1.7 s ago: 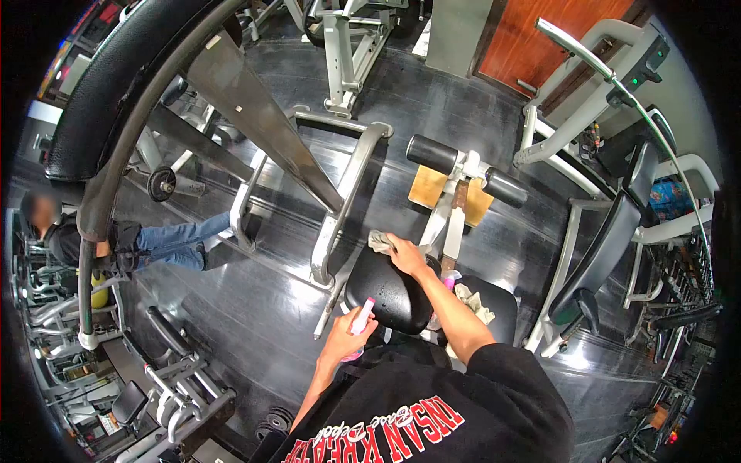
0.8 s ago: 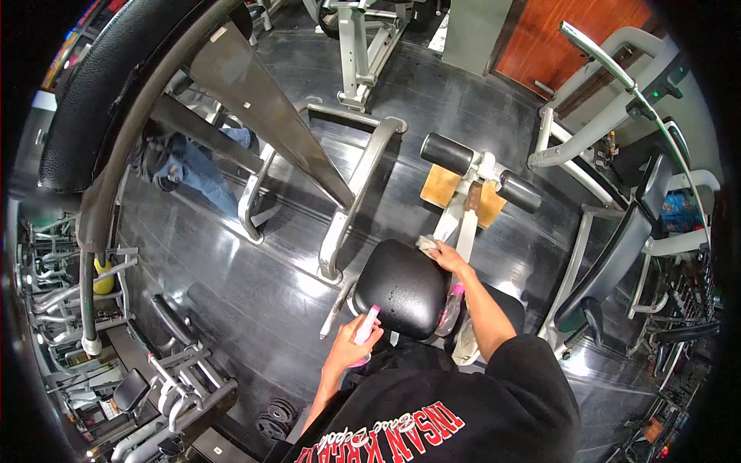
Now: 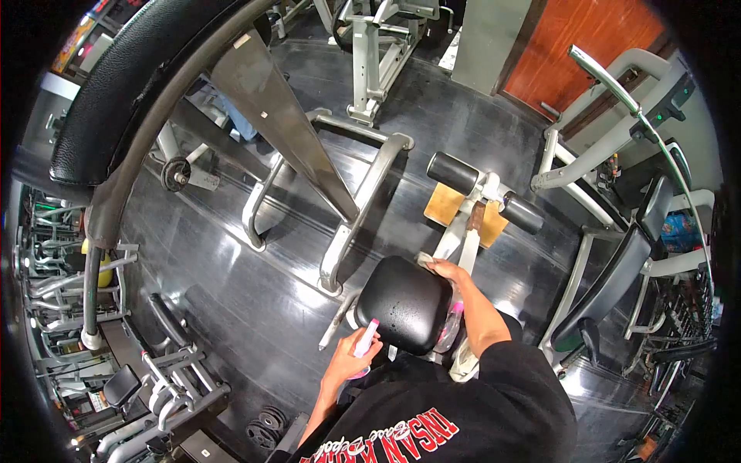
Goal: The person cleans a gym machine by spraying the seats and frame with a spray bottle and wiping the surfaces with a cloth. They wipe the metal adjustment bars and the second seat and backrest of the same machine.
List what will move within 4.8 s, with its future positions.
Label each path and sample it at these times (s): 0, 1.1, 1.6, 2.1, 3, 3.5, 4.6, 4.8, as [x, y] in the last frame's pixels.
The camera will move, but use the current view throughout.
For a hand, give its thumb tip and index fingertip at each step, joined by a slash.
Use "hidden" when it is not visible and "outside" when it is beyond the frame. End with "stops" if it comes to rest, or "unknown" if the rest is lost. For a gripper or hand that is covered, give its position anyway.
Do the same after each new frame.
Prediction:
spray bottle with white and pink trigger head: [361, 351] [356, 346] [356, 350] [357, 353] [361, 355] [360, 352] [341, 367] [337, 364]
beige cleaning cloth: [426, 260] [424, 261] [412, 251] [399, 242] [408, 248] [416, 251] [362, 265] [361, 266]
left hand: [379, 341]/[375, 334] [374, 339]/[370, 332] [373, 341]/[370, 334] [375, 346]/[372, 338] [377, 350]/[374, 342] [376, 345]/[372, 337] [355, 358]/[352, 352] [352, 358]/[349, 351]
right hand: [425, 259]/[424, 256] [421, 262]/[421, 264] [410, 253]/[410, 252] [399, 244]/[400, 241] [409, 252]/[411, 245] [414, 254]/[413, 249] [367, 267]/[364, 255] [368, 267]/[369, 260]

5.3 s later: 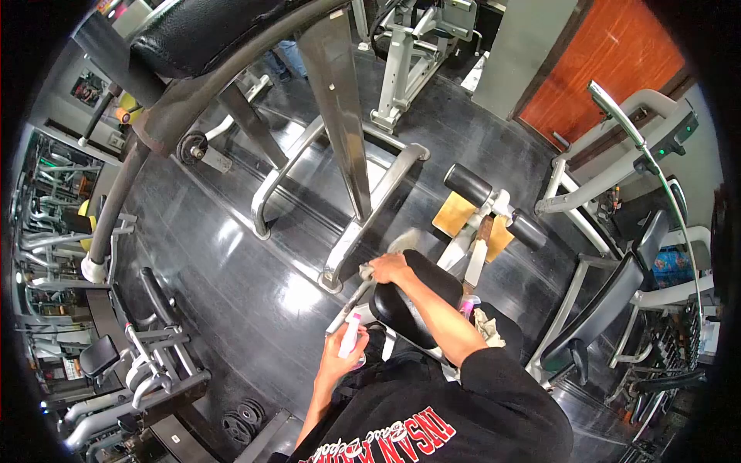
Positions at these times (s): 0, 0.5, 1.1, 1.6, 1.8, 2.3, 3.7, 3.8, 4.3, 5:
spray bottle with white and pink trigger head: [350, 343] [341, 345] [335, 353] [355, 360] [365, 356] [371, 351] [374, 344] [376, 344] [375, 343] [308, 373]
beige cleaning cloth: [367, 271] [359, 283] [370, 267] [414, 251] [442, 273] [402, 254] [431, 271] [416, 264] [440, 277] [430, 317]
left hand: [366, 336]/[363, 328] [354, 336]/[352, 329] [347, 340]/[344, 335] [368, 349]/[363, 344] [379, 346]/[375, 341] [386, 342]/[384, 336] [391, 335]/[388, 328] [394, 335]/[391, 328] [391, 334]/[390, 329] [325, 369]/[325, 362]
right hand: [376, 273]/[375, 267] [369, 286]/[369, 280] [372, 278]/[371, 269] [417, 255]/[421, 244] [446, 279]/[450, 272] [411, 259]/[407, 248] [440, 280]/[434, 265] [425, 273]/[420, 258] [451, 286]/[446, 274] [432, 325]/[440, 308]

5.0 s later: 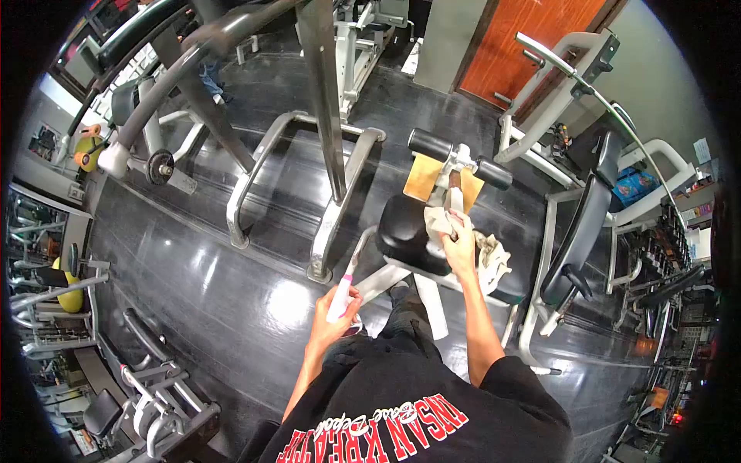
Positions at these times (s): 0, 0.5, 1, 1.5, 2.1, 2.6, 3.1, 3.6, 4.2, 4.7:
spray bottle with white and pink trigger head: [343, 309] [296, 332] [343, 342] [429, 387] [536, 408] [572, 390] [608, 349] [622, 322] [637, 285] [638, 258]
beige cleaning cloth: [441, 223] [407, 287] [439, 343] [467, 431] [530, 447] [562, 428] [601, 393] [610, 363] [625, 323] [633, 301]
left hand: [359, 297]/[357, 291] [313, 321]/[310, 315] [363, 335]/[363, 331] [443, 390]/[448, 387] [540, 409]/[543, 407] [575, 390]/[578, 388] [610, 350]/[612, 347] [623, 324]/[626, 321] [639, 288]/[639, 285] [640, 259]/[639, 257]
right hand: [445, 231]/[447, 212] [431, 279]/[417, 269] [455, 342]/[443, 328] [482, 437]/[484, 426] [537, 453]/[540, 443] [566, 434]/[571, 426] [603, 397]/[608, 388] [614, 366]/[614, 356] [630, 325]/[627, 318] [637, 301]/[633, 295]

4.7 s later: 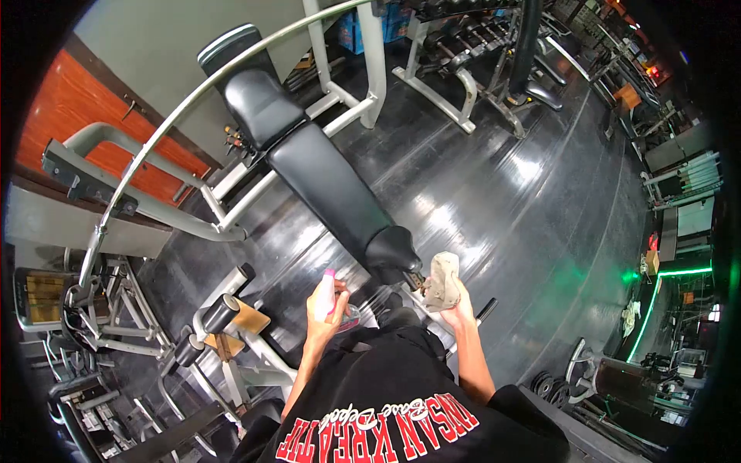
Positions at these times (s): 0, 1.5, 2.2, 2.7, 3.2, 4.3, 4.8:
spray bottle with white and pink trigger head: [335, 302] [390, 309] [382, 321] [386, 350] [380, 400] outside outside
beige cleaning cloth: [442, 282] [425, 261] [402, 302] [463, 314] [466, 361] [436, 431] outside
left hand: [345, 289]/[342, 283] [399, 305]/[400, 300] [390, 314]/[391, 309] [394, 340]/[395, 334] [389, 387]/[382, 381] outside outside
right hand: [451, 272]/[435, 267] [423, 260]/[433, 259] [402, 291]/[407, 290] [472, 303]/[459, 299] [485, 354]/[467, 347] [443, 425]/[424, 421] outside

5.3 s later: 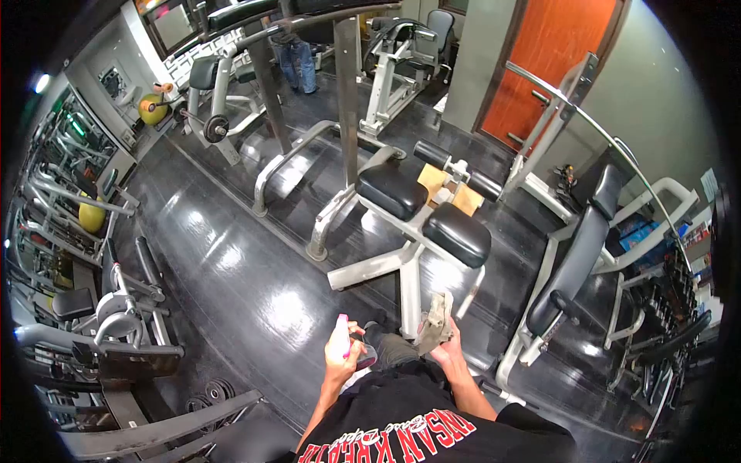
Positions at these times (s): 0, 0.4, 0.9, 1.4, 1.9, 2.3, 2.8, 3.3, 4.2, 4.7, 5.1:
spray bottle with white and pink trigger head: [350, 345] [319, 268] [304, 214] [301, 176] [331, 157] [336, 149] [349, 152] [353, 146] [358, 154] stops
beige cleaning cloth: [435, 322] [410, 254] [386, 216] [368, 209] [418, 184] [415, 173] [379, 160] [391, 161] [394, 173] [395, 173] [426, 197]
left hand: [358, 338]/[348, 314] [331, 262]/[326, 244] [314, 208]/[314, 200] [311, 175]/[316, 169] [342, 156]/[347, 151] [345, 146]/[345, 142] [359, 149]/[358, 146] [363, 144]/[363, 141] [367, 152]/[366, 149] stops
right hand: [449, 311]/[434, 306] [424, 244]/[411, 240] [399, 205]/[384, 203] [382, 203]/[375, 198] [426, 175]/[423, 177] [418, 173]/[420, 171] [384, 160]/[384, 158] [395, 162]/[396, 158] [394, 170]/[393, 174] [397, 171]/[395, 179] [426, 195]/[426, 202]

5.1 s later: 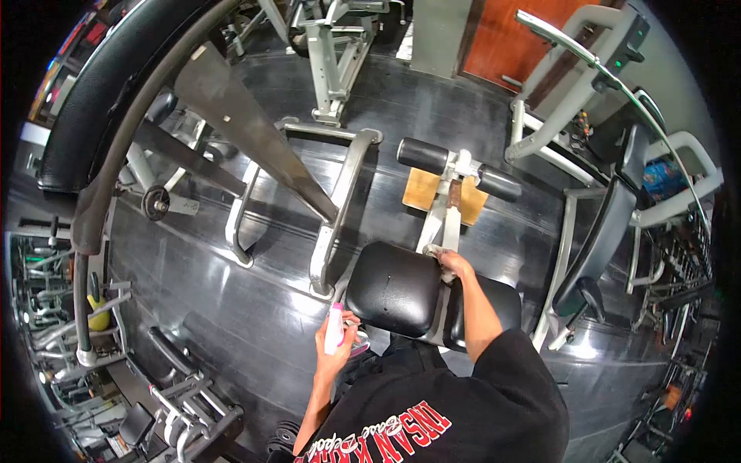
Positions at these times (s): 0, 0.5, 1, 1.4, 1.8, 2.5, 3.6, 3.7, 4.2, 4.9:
spray bottle with white and pink trigger head: [343, 333] [330, 348] [286, 370] [270, 381] [259, 384] [257, 383] [270, 376] [274, 374] [294, 369] [292, 360]
beige cleaning cloth: [434, 252] [450, 281] [443, 313] [426, 339] [391, 327] [425, 348] [340, 297] [343, 286] [356, 241] [343, 280]
left hand: [354, 323]/[351, 311] [345, 340]/[344, 327] [300, 364]/[299, 353] [282, 375]/[280, 365] [269, 379]/[266, 368] [267, 378]/[263, 368] [278, 367]/[273, 355] [282, 365]/[276, 353] [302, 357]/[294, 346] [302, 351]/[299, 338]
right hand: [434, 253]/[435, 255] [448, 280]/[448, 283] [440, 314]/[446, 311] [421, 337]/[428, 339] [384, 324]/[398, 326] [418, 343]/[428, 342] [333, 302]/[335, 294] [333, 292]/[335, 281] [351, 237]/[354, 232] [332, 285]/[336, 285]

